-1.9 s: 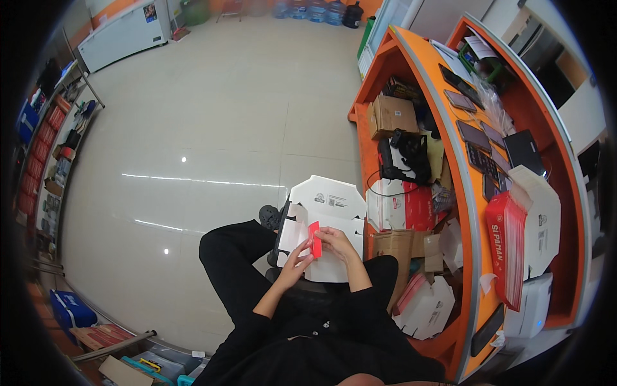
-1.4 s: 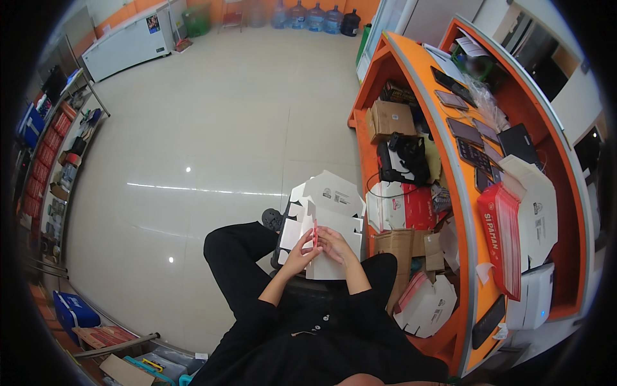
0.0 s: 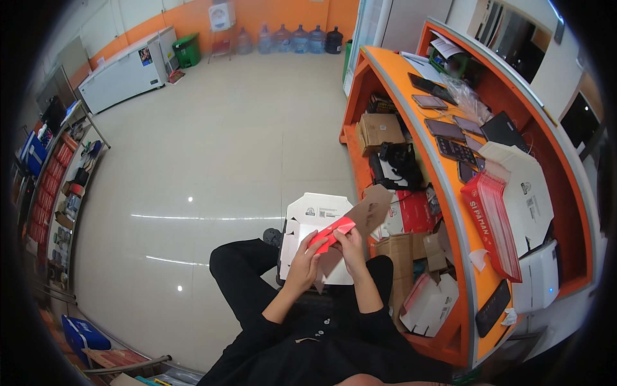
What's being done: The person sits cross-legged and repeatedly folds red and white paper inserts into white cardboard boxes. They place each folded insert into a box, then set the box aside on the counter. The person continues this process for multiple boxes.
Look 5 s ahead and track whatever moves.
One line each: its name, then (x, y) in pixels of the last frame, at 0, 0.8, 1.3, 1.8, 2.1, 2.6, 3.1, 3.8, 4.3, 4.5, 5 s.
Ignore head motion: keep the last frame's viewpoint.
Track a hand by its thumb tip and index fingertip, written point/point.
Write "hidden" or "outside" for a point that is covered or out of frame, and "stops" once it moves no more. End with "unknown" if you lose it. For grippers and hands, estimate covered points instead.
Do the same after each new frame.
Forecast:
red and white cardboard box: (345, 230) (348, 226) (344, 221) (568, 200) (537, 201) (517, 204) (510, 206) stops
red and white cardboard box: (310, 220) (310, 220) (310, 220) (310, 220) (310, 220) (321, 241) (316, 239) (340, 246) (388, 273) (397, 269) (400, 257)
left hand: (320, 253)/(326, 237) (317, 257)/(310, 227) (318, 254)/(300, 225) (300, 261)/(277, 242) (300, 269)/(278, 250) (304, 263)/(304, 249) (300, 270)/(299, 255) (314, 274)/(319, 249) (326, 277)/(330, 247) (343, 272)/(349, 244) (341, 269)/(343, 241)
right hand: (337, 231)/(336, 225) (374, 218)/(354, 217) (329, 235)/(335, 227) (532, 174)/(538, 169) (516, 187)/(521, 185) (499, 172)/(514, 170) (297, 245)/(305, 244) (339, 227)/(333, 225) (357, 234)/(355, 227) (357, 240)/(357, 233) (349, 247)/(348, 239)

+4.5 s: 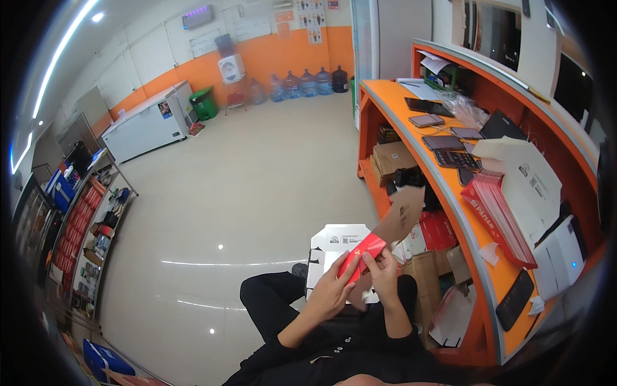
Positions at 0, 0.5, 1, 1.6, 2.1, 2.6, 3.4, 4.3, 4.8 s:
red and white cardboard box: (374, 249) (383, 244) (387, 246) (371, 236) (510, 171) (525, 190) (516, 195) stops
left hand: (355, 281)/(357, 255) (353, 279)/(353, 254) (345, 282)/(343, 253) (347, 274)/(334, 246) (331, 279)/(303, 263) (325, 299)/(307, 283) (324, 308)/(308, 292) (325, 306)/(316, 294) (334, 297)/(335, 289)
right hand: (367, 253)/(366, 247) (360, 259)/(358, 253) (396, 254)/(387, 246) (359, 260)/(365, 244) (470, 187)/(480, 175) (497, 173)/(509, 172) (309, 284)/(318, 266) (321, 282)/(331, 284) (317, 270)/(334, 272)

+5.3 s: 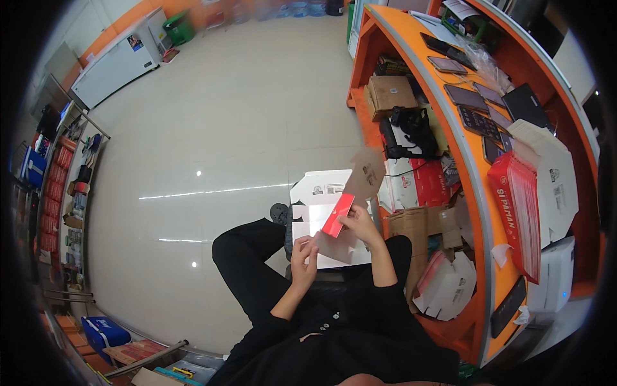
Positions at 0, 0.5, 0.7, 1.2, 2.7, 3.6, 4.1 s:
red and white cardboard box: (347, 207) (356, 215) (364, 211) (362, 208) (380, 209) (371, 209) (584, 207)
left hand: (317, 247)/(317, 236) (323, 233)/(325, 220) (327, 233)/(330, 216) (323, 244)/(320, 210) (348, 248)/(337, 211) (335, 238)/(317, 206) (309, 241)/(285, 219)
right hand: (338, 216)/(337, 209) (330, 224)/(330, 213) (326, 231)/(326, 218) (392, 209)/(370, 203) (358, 235)/(368, 211) (348, 225)/(354, 228) (543, 197)/(551, 199)

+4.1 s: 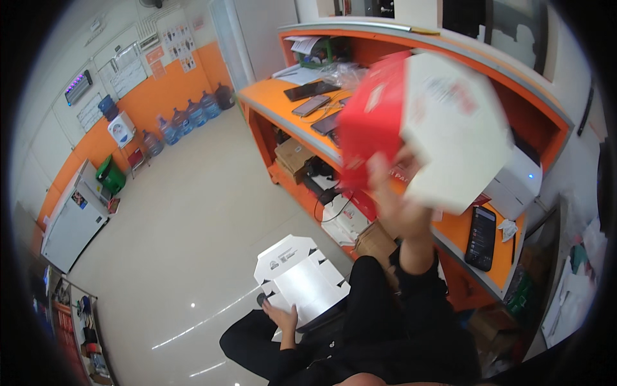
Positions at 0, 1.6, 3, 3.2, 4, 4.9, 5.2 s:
red and white cardboard box: (419, 125) (426, 140) stops
left hand: (293, 306)/(263, 300) (294, 323)/(280, 317) (301, 309)/(287, 296) (298, 310)/(277, 302) (297, 315)/(278, 305) (306, 319)/(289, 301) (292, 322)/(271, 308)
right hand: (375, 160)/(384, 154) (277, 309)/(277, 291) (292, 269)/(288, 271) (290, 276)/(288, 276) (292, 279)/(291, 277) (294, 298)/(289, 298) (298, 272)/(287, 282)

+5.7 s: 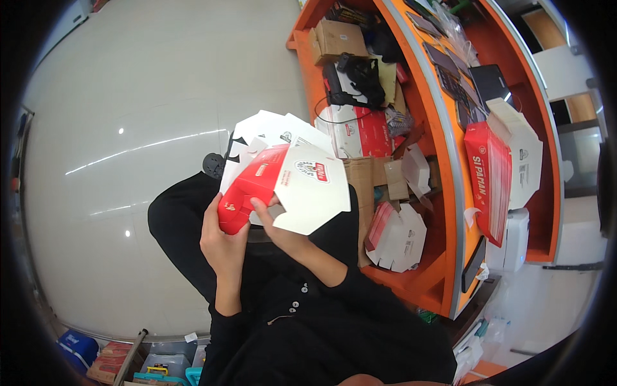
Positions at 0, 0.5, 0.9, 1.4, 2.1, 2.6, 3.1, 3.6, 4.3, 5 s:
red and white cardboard box: (281, 185) (395, 154) (562, 202) (525, 176) (523, 176) (523, 176) (523, 176) (523, 176) (523, 176) hidden
red and white cardboard box: (294, 137) (294, 137) (287, 178) (290, 178) (292, 174) (300, 173) (341, 173) (375, 186) (535, 201) (519, 177)
red and white cardboard box: (249, 137) (249, 137) (249, 137) (249, 137) (249, 137) (249, 137) (249, 137) (249, 137) (249, 137) (280, 181)
left hand: (245, 217)/(220, 195) (280, 199)/(244, 164) (247, 196)/(233, 174) (251, 193)/(252, 181) (256, 203)/(261, 190) (263, 217)/(262, 198) (293, 204)/(285, 174) (288, 217)/(282, 182) (267, 193)/(238, 167) (243, 197)/(231, 180)
right hand: (253, 203)/(265, 196) (385, 187)/(399, 162) (543, 170)/(549, 171) (516, 149)/(516, 152) (265, 171)/(278, 165) (284, 166)/(283, 160) (293, 188)/(293, 169) (359, 186)/(352, 169) (514, 206)/(531, 188) (513, 140)/(517, 147)

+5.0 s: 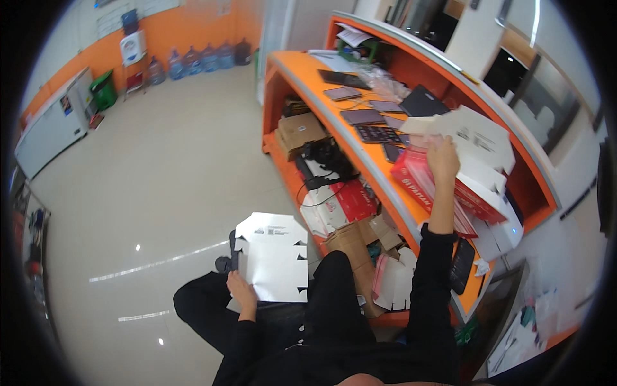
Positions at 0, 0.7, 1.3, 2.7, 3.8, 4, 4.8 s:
red and white cardboard box: (272, 262) (266, 254) (272, 249) (308, 254) (462, 164) (461, 160) (468, 169)
left hand: (249, 283)/(236, 271) (251, 292)/(238, 275) (264, 281)/(265, 268) (275, 282)/(248, 259) (258, 285)/(241, 274) (260, 285)/(237, 273) (426, 165)/(395, 137)
right hand: (433, 140)/(444, 142) (248, 267)/(253, 267) (268, 254)/(264, 258) (283, 257)/(286, 249) (407, 139)/(445, 135) (397, 154)/(440, 135) (416, 205)/(444, 180)

